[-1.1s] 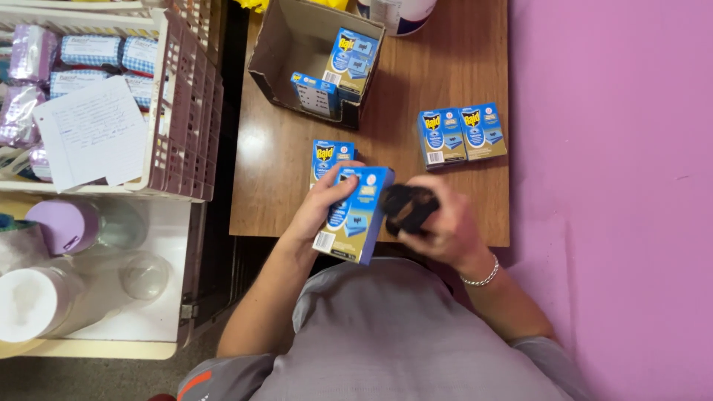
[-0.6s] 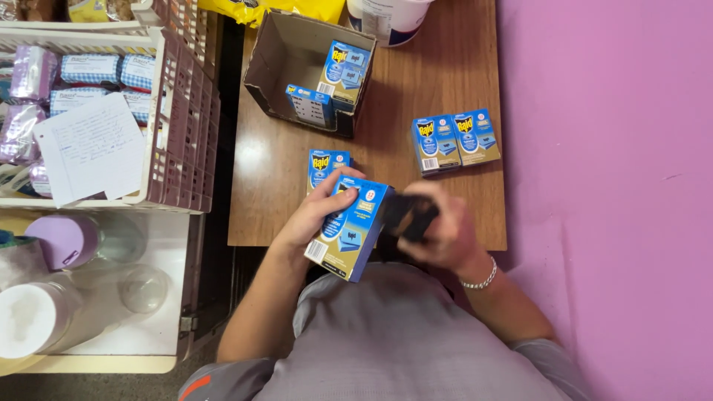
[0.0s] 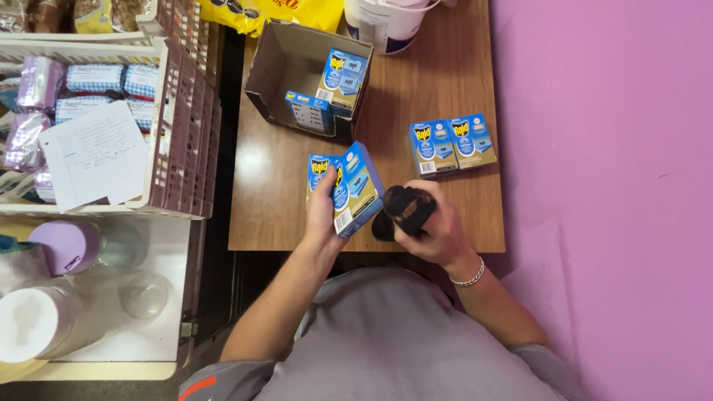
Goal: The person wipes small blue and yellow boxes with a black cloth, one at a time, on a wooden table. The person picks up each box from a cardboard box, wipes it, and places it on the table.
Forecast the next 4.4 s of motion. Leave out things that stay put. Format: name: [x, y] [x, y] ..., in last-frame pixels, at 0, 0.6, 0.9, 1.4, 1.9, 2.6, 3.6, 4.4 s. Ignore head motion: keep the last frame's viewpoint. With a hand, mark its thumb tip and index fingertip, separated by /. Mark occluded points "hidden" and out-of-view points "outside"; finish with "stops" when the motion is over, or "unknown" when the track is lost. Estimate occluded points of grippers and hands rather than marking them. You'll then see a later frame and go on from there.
blue and yellow Raid box: [355, 189] [349, 184] [348, 183] [369, 212] [367, 224] [376, 241] [368, 238] [348, 230]
black cloth: [405, 211] [388, 233] [376, 235] [403, 223] [400, 218] [410, 212] [391, 248] [395, 219]
left hand: [334, 164]/[347, 172] [318, 166]/[322, 171] [317, 167]/[321, 171] [358, 174]/[386, 181] [343, 181]/[388, 177] [368, 205]/[379, 195] [364, 206]/[378, 198] [305, 222]/[332, 195]
right hand: [395, 219]/[401, 199] [378, 238]/[388, 233] [368, 254]/[382, 246] [386, 238]/[395, 223] [385, 232]/[396, 224] [394, 228]/[404, 215] [387, 250]/[387, 244] [387, 228]/[391, 216]

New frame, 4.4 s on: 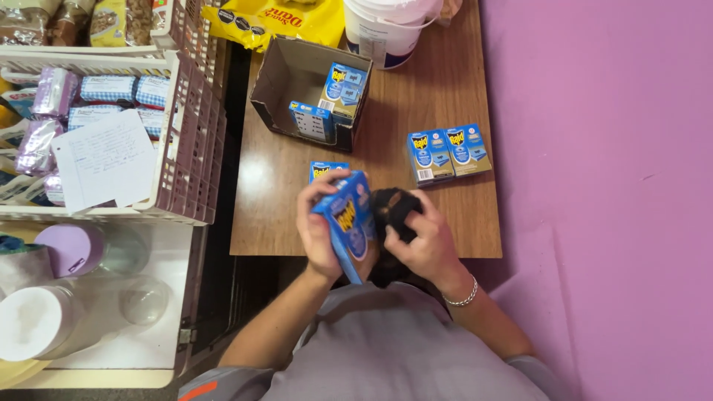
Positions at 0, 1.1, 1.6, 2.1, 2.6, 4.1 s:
blue and yellow Raid box: [350, 226] [376, 191] [379, 187] [366, 167] [369, 169] [330, 185]
black cloth: [394, 221] [426, 209] [431, 185] [390, 214] [387, 222] [390, 220]
left hand: [309, 217]/[334, 194] [351, 183]/[340, 168] [358, 199]/[351, 181] [339, 178]/[323, 165] [345, 182]/[322, 160] [315, 154]/[309, 146]
right hand: [386, 229]/[390, 217] [419, 199]/[427, 185] [412, 186]/[427, 181] [378, 220]/[389, 207] [375, 226]/[389, 214] [396, 205]/[396, 201]

